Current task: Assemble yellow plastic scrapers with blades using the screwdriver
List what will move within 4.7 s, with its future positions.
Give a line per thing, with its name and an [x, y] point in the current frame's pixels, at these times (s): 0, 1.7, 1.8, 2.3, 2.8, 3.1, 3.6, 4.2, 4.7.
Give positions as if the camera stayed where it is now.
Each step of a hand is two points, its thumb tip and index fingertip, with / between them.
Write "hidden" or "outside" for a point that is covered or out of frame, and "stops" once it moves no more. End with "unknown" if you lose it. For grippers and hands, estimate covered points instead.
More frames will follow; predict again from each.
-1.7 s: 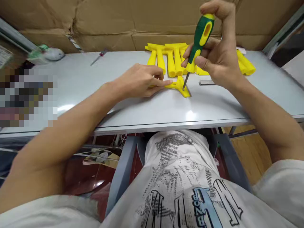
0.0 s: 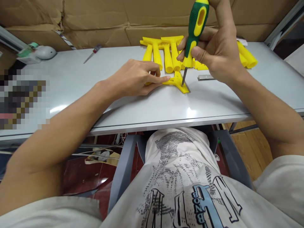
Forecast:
green and yellow screwdriver: [193, 41] [198, 37] [201, 36] [194, 41] [191, 42] [193, 41] [191, 44] stops
right hand: [191, 58]/outside [172, 60]/outside [172, 63]/outside [191, 48]/outside [194, 58]/[184, 4] [195, 56]/[188, 1] [178, 62]/outside [184, 48]/[183, 20] [188, 46]/[191, 16]

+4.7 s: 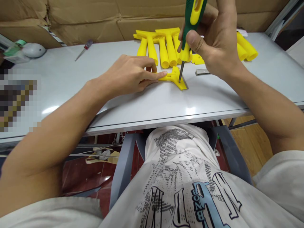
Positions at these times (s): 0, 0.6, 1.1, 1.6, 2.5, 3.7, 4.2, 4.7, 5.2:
green and yellow screwdriver: [189, 34] [186, 35] [185, 35] [186, 55] [186, 75] [184, 76] stops
yellow plastic scraper with blade: [169, 77] [169, 78] [168, 77] [170, 81] [148, 53] [172, 17] [164, 39] [149, 42] [147, 46]
left hand: [157, 77]/[164, 77] [157, 78]/[163, 77] [159, 78]/[164, 78] [162, 85]/[163, 84] [148, 57]/[146, 66] [120, 72]/[117, 70] [128, 26]/[130, 32] [155, 45]/[165, 50] [163, 54]/[157, 61]
right hand: [183, 36]/outside [182, 44]/outside [179, 48]/outside unknown

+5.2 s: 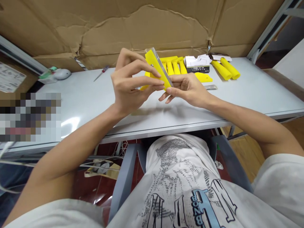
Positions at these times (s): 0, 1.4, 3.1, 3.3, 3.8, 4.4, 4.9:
yellow plastic scraper with blade: [154, 76] [154, 78] hidden [136, 70] [149, 76] [154, 79] [156, 81]
left hand: [164, 80]/[160, 83] [168, 88]/[158, 84] unknown
right hand: [161, 95]/[160, 92] [159, 98]/[163, 96] [173, 85]/[173, 89] [173, 85]/[173, 89] [164, 81]/[164, 73] [163, 86]/[165, 81] [167, 81]/[166, 85]

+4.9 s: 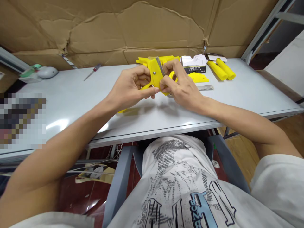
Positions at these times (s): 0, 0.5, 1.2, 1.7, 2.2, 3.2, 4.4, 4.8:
yellow plastic scraper with blade: [152, 81] [155, 87] [151, 83] [153, 83] [114, 56] [111, 59] [137, 74] [136, 75]
left hand: [166, 94]/[160, 82] [169, 98]/[158, 90] [170, 92]/[158, 82] [171, 92]/[158, 82] [135, 54]/[122, 42] [126, 50]/[115, 47] [150, 78]/[153, 67] [153, 81]/[151, 68]
right hand: [163, 81]/[162, 85] [163, 80]/[161, 84] [156, 89]/[163, 90] [156, 89]/[164, 92] [156, 79]/[158, 89] [133, 91]/[137, 94] [150, 80]/[152, 79] [151, 78]/[154, 78]

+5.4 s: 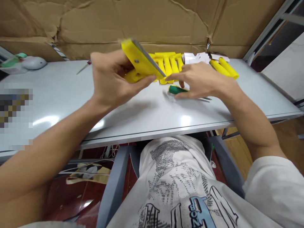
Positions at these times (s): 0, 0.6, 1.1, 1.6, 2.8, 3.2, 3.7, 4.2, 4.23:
green and yellow screwdriver: [184, 92] [183, 51] [182, 52] [186, 50] [179, 54] [183, 53] [176, 53] [181, 56] [182, 56]
yellow plastic scraper with blade: [138, 67] [145, 97] [146, 98] [147, 96] [146, 93] stops
left hand: [155, 73]/[150, 68] [164, 108]/[167, 110] [161, 105]/[165, 106] [163, 104]/[168, 106] [163, 100]/[165, 103] stops
right hand: [178, 93]/[170, 82] [180, 47]/[189, 10] [188, 47]/[193, 7] [176, 51]/[193, 22] [199, 29]/[197, 6] [196, 28]/[199, 5] [203, 32]/[199, 6] [167, 63]/[174, 9] [166, 64]/[174, 10]

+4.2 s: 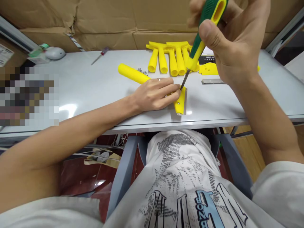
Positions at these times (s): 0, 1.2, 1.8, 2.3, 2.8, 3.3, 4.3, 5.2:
green and yellow screwdriver: [200, 42] [210, 22] [205, 32] [196, 43] [197, 42] [196, 43] stops
yellow plastic scraper with blade: [156, 85] [162, 92] [162, 92] [167, 91] [171, 90] [171, 90] stops
left hand: [173, 93]/[175, 97] [151, 60]/[146, 69] [151, 76]/[146, 78] [171, 93]/[176, 91] [173, 92]/[179, 88] stops
right hand: [182, 50]/outside [210, 28]/outside [200, 39]/outside [195, 36]/[207, 15] [186, 50]/[205, 8] [185, 49]/[203, 13] [184, 49]/[198, 11] [183, 61]/[191, 6]

